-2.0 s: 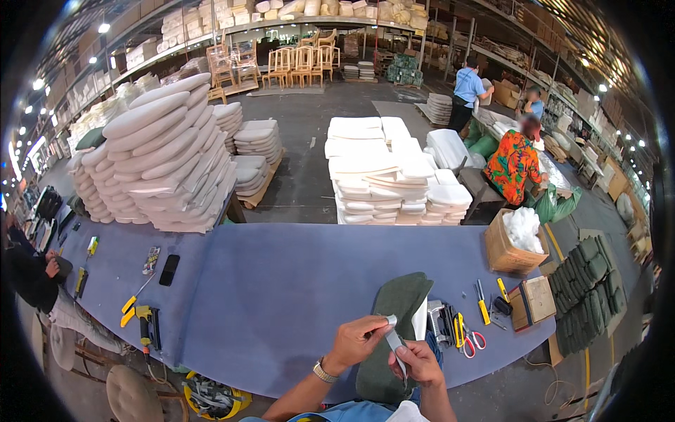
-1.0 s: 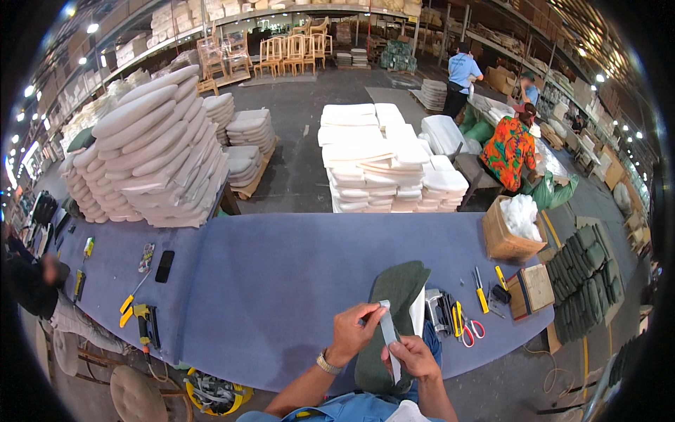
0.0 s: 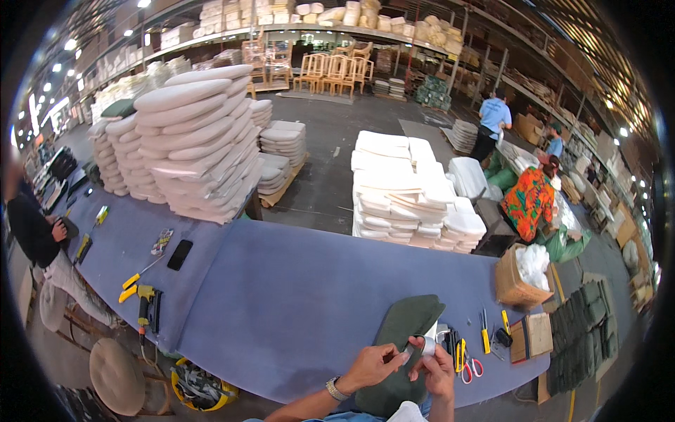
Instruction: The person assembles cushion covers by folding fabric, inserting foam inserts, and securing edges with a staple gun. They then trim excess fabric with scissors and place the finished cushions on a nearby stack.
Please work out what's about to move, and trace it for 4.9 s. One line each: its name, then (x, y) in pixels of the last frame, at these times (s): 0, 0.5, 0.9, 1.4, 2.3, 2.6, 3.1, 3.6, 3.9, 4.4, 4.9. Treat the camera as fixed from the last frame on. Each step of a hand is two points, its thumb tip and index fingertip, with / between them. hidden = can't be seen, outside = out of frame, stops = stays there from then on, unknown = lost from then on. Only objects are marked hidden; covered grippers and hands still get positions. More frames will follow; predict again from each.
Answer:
grey fabric strip: (424, 346) (377, 355) (372, 360) (374, 353) (378, 357) (385, 355) (377, 359) (380, 359) (382, 353) stops
left hand: (407, 358)/(395, 365) (377, 349)/(374, 363) (372, 357)/(371, 367) (370, 357)/(374, 353) (372, 357)/(370, 355) (376, 367)/(373, 362) (374, 364)/(371, 365) (379, 364)/(378, 363) (379, 361)/(383, 359) (380, 359)/(380, 353) (375, 363)/(382, 349)
right hand: (425, 357)/(420, 338) (381, 366)/(374, 344) (368, 359)/(361, 345) (363, 361)/(357, 370) (387, 361)/(370, 367) (394, 356)/(375, 352) (384, 361)/(372, 349) (380, 365)/(373, 354) (378, 362)/(370, 361) (383, 359)/(373, 363) (383, 365)/(374, 362)

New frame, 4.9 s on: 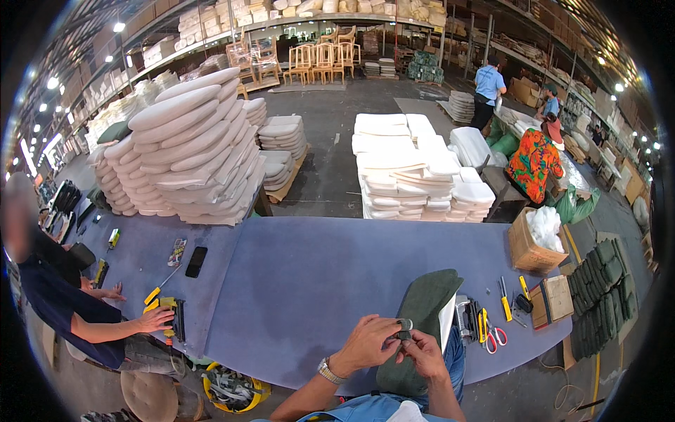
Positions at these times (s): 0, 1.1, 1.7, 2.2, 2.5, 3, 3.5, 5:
dark green covered cushion: (420, 326) (420, 326) (421, 328) (421, 330) (421, 330) (412, 325) (344, 311) (344, 311)
grey fabric strip: (405, 327) (401, 340) (402, 357) (397, 362) (399, 361) (400, 358) (383, 337) (380, 341)
left hand: (397, 341)/(402, 326) (403, 348)/(392, 344) (404, 361)/(396, 358) (400, 366)/(393, 362) (402, 365)/(394, 363) (403, 363)/(394, 361) (389, 341)/(381, 341) (385, 348)/(377, 327)
right hand: (405, 342)/(396, 339) (416, 334)/(415, 333) (441, 338)/(451, 334) (437, 343)/(446, 344) (430, 345)/(443, 342) (417, 339)/(426, 325) (392, 325)/(388, 311) (387, 338)/(381, 332)

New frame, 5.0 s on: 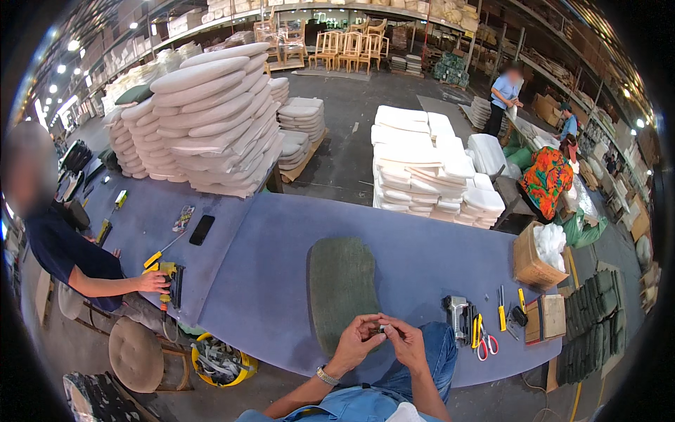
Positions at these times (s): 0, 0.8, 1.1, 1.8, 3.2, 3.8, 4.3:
grey fabric strip: (379, 330) (400, 347) (392, 347) (391, 349) (372, 347) (413, 382) (445, 373)
left hand: (383, 337)/(378, 315) (402, 354)/(410, 327) (391, 353)/(400, 338) (394, 356)/(403, 345) (380, 353)/(384, 347) (413, 386)/(418, 384) (446, 377)/(446, 373)
right hand: (386, 328)/(381, 321) (424, 343)/(426, 337) (437, 394)/(443, 395) (428, 374)/(428, 364) (479, 390)/(470, 389) (443, 398)/(448, 399) (445, 379)/(445, 369)

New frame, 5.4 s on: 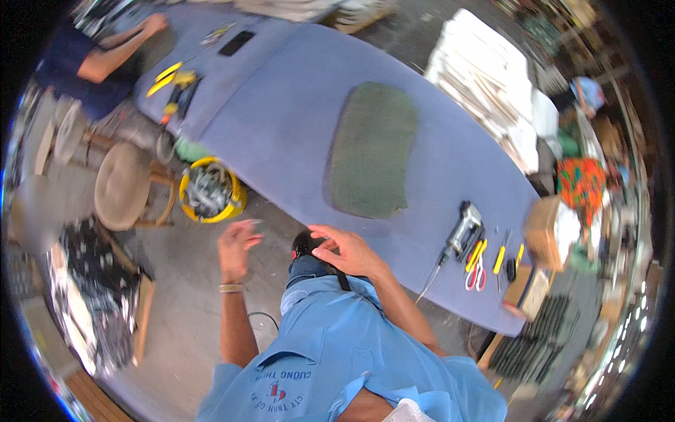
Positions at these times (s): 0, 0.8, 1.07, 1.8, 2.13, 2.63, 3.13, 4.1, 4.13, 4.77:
dark green covered cushion: (372, 150) (372, 144) (385, 132) (342, 184) (343, 182) (354, 174) (377, 103) (374, 258) (374, 256) (393, 220)
left hand: (250, 226)/(252, 221) (333, 153)/(319, 164) (343, 150)/(344, 161) (275, 145)/(281, 161) (276, 132)/(268, 147) (304, 121)/(298, 134) (317, 20)/(352, 10) (347, 185)/(348, 181) (348, 183)/(348, 181) (334, 137)/(331, 142)
right hand: (319, 251)/(317, 226) (379, 188)/(375, 192) (392, 182)/(403, 175) (382, 261)/(390, 260) (386, 246)/(385, 248) (405, 229)/(392, 232) (379, 225)/(370, 214) (425, 311)/(444, 299) (425, 313)/(442, 301) (442, 275)/(460, 259)

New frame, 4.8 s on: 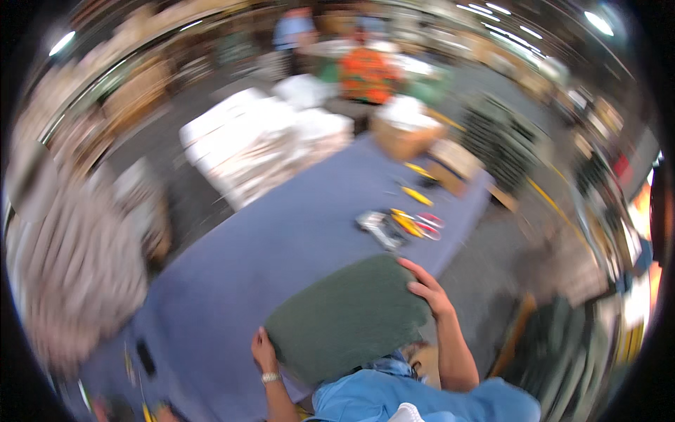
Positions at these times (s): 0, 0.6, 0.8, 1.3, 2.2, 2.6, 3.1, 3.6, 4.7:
dark green covered cushion: (346, 319) (327, 334) (322, 332) (326, 330) (334, 325) (349, 321) (347, 330) (320, 330) (347, 321)
left hand: (260, 329)/(264, 331) (264, 374)/(271, 379) (274, 385)/(279, 390) (268, 374)/(280, 379) (275, 375)/(275, 376) (364, 339)/(347, 328) (380, 305)/(373, 294) (378, 281)/(367, 284) (370, 295)/(365, 283)
right hand: (406, 289)/(398, 264) (387, 260)/(378, 242) (386, 247)/(375, 231) (348, 270)/(349, 265) (362, 267)/(348, 255) (370, 267)/(361, 257) (384, 285)/(371, 275) (378, 275)/(371, 267) (383, 283)/(378, 278)

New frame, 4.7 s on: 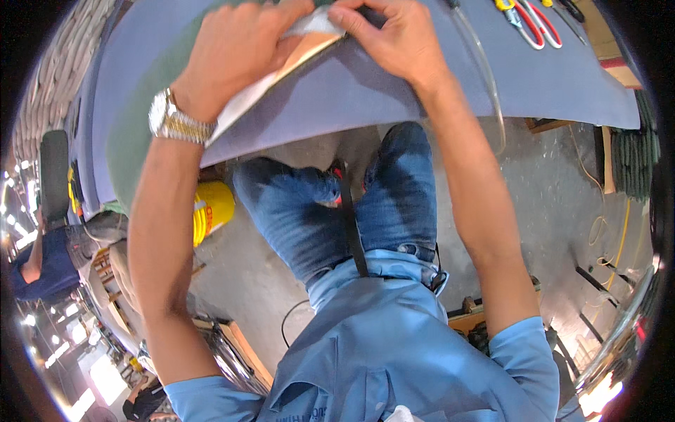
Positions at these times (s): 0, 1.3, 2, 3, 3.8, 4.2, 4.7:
dark green covered cushion: (179, 69) (241, 31) (210, 80) (178, 118) (115, 77) (122, 58) (113, 72)
left hand: (292, 38)/(294, 9) (284, 103)/(258, 42) (180, 204)/(149, 173) (186, 185)/(134, 183) (96, 155)/(92, 148) (95, 149)/(97, 147) (97, 156)/(100, 151)
right hand: (330, 20)/(332, 8) (320, 51)/(318, 17) (358, 57)/(344, 21) (177, 172)/(157, 170) (84, 146)/(87, 131) (83, 143)/(87, 128) (88, 148)/(91, 131)

